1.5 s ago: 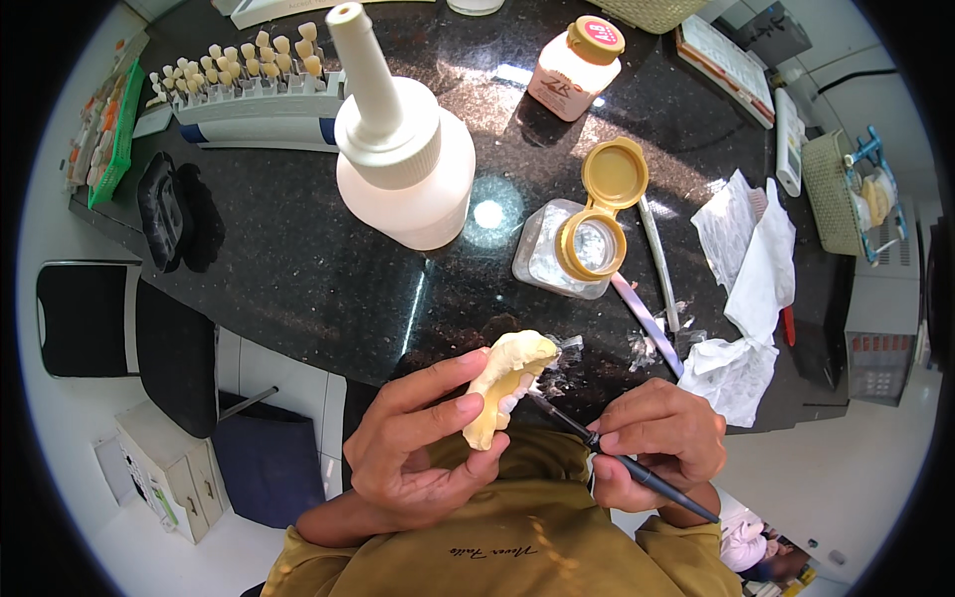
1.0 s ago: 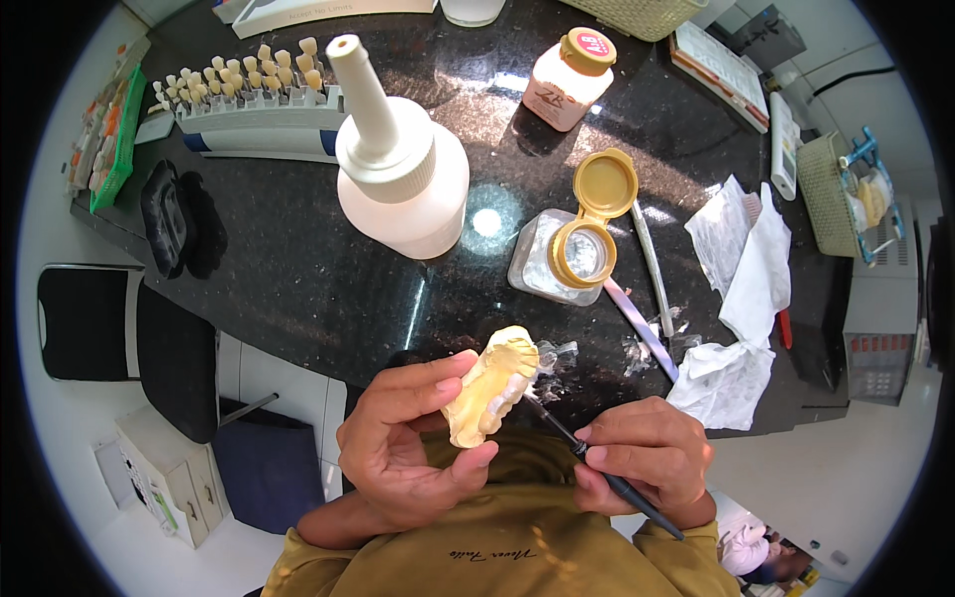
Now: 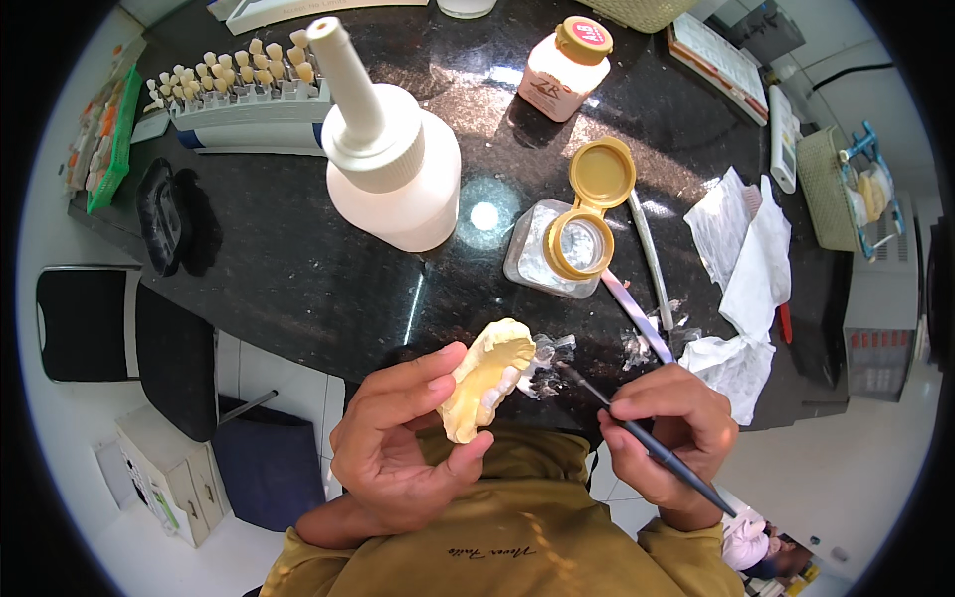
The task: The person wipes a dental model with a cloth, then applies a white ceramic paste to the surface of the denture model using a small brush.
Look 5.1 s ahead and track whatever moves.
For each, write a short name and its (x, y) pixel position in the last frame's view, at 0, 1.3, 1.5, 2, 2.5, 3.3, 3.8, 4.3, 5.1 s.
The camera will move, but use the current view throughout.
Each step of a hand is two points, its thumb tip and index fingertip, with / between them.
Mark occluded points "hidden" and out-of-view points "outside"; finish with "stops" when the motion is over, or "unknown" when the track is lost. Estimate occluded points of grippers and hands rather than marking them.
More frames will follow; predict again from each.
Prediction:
small dark-handled brush: (646, 439) (641, 452) (634, 453) (611, 457) stops
left hand: (495, 442)/(444, 381) (492, 434)/(448, 392) (493, 440)/(445, 388) (496, 438)/(451, 390) (498, 437)/(457, 390) stops
right hand: (599, 432)/(614, 403) (585, 440)/(603, 421) (598, 464)/(619, 444) (570, 453)/(598, 433) (574, 451)/(598, 429) stops

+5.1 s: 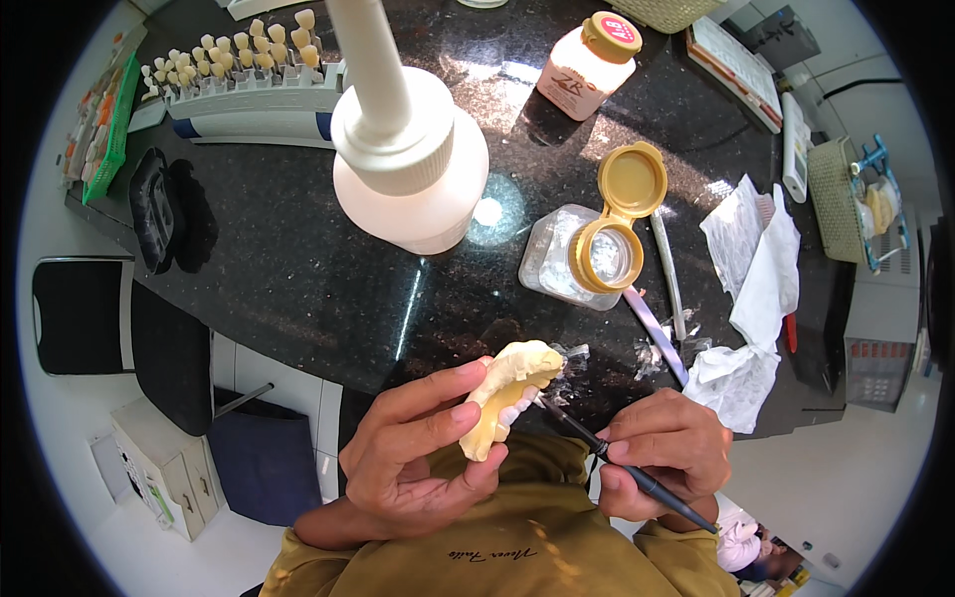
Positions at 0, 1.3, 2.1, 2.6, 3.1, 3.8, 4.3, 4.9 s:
yellow plaster dental model: (506, 393) (476, 384) (489, 384) (494, 387) (495, 389) (499, 391) (505, 394) (506, 394)
small dark-handled brush: (627, 466) (769, 362) (752, 445) (667, 443) (665, 446) (656, 463) (631, 464) (630, 462)
left hand: (508, 445)/(472, 403) (479, 445)/(421, 381) (488, 436)/(444, 390) (495, 444)/(447, 392) (498, 447)/(451, 395) (501, 445)/(462, 402) (495, 449)/(465, 405) (505, 445)/(468, 402)
right hand: (588, 458)/(614, 442) (752, 335)/(766, 318) (733, 420)/(743, 390) (592, 427)/(614, 410) (595, 426)/(616, 409) (601, 456)/(622, 436) (593, 455)/(622, 438) (590, 457)/(616, 435)

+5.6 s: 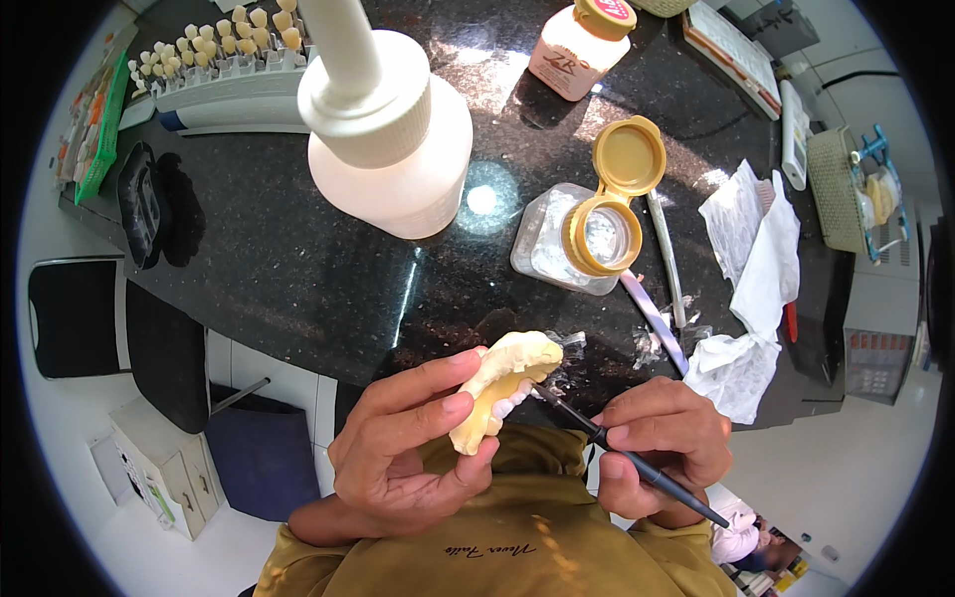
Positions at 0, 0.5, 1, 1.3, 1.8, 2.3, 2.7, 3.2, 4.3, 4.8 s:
small dark-handled brush: (630, 457) (631, 455) (658, 448) (652, 454) (657, 454) (657, 454) (627, 463) (624, 462) (624, 461) (631, 460)
right hand: (592, 449)/(615, 429) (593, 450)/(615, 427) (610, 440)/(626, 417) (587, 432)/(606, 417) (593, 429)/(611, 415) (605, 445)/(623, 426) (591, 463)/(618, 439) (581, 449)/(607, 429) stops

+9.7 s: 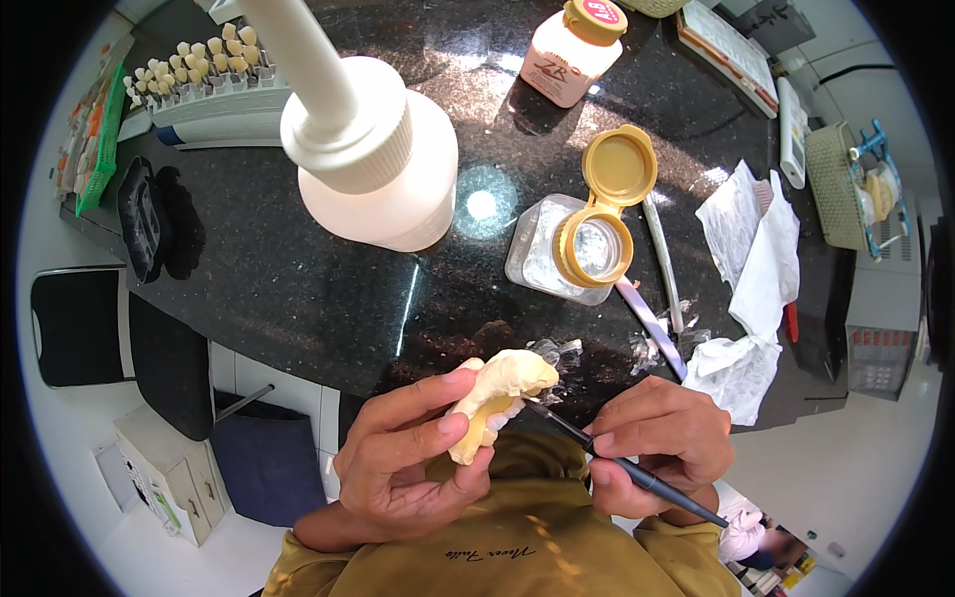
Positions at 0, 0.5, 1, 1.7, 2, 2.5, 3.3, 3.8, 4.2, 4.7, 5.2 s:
yellow plaster dental model: (497, 398) (497, 399) (466, 390) (447, 377) (441, 379) (454, 382) (463, 387) (460, 388) (462, 389) (466, 391) (476, 392)
small dark-handled brush: (625, 466) (624, 468) (657, 448) hidden hidden (880, 289) (657, 442) (649, 450) (653, 452) (653, 464) (615, 463)
left hand: (490, 452)/(454, 419) (492, 446)/(454, 414) (461, 458)/(407, 383) (443, 437)/(403, 376) (435, 440)/(394, 381) (466, 439)/(405, 395) (471, 440)/(413, 408) (471, 451)/(404, 409) (471, 456)/(405, 409) (471, 449)/(413, 409) (477, 448)/(429, 408)
right hand: (581, 456)/(602, 436) (587, 460)/(607, 438) (607, 458)/(655, 424) unknown

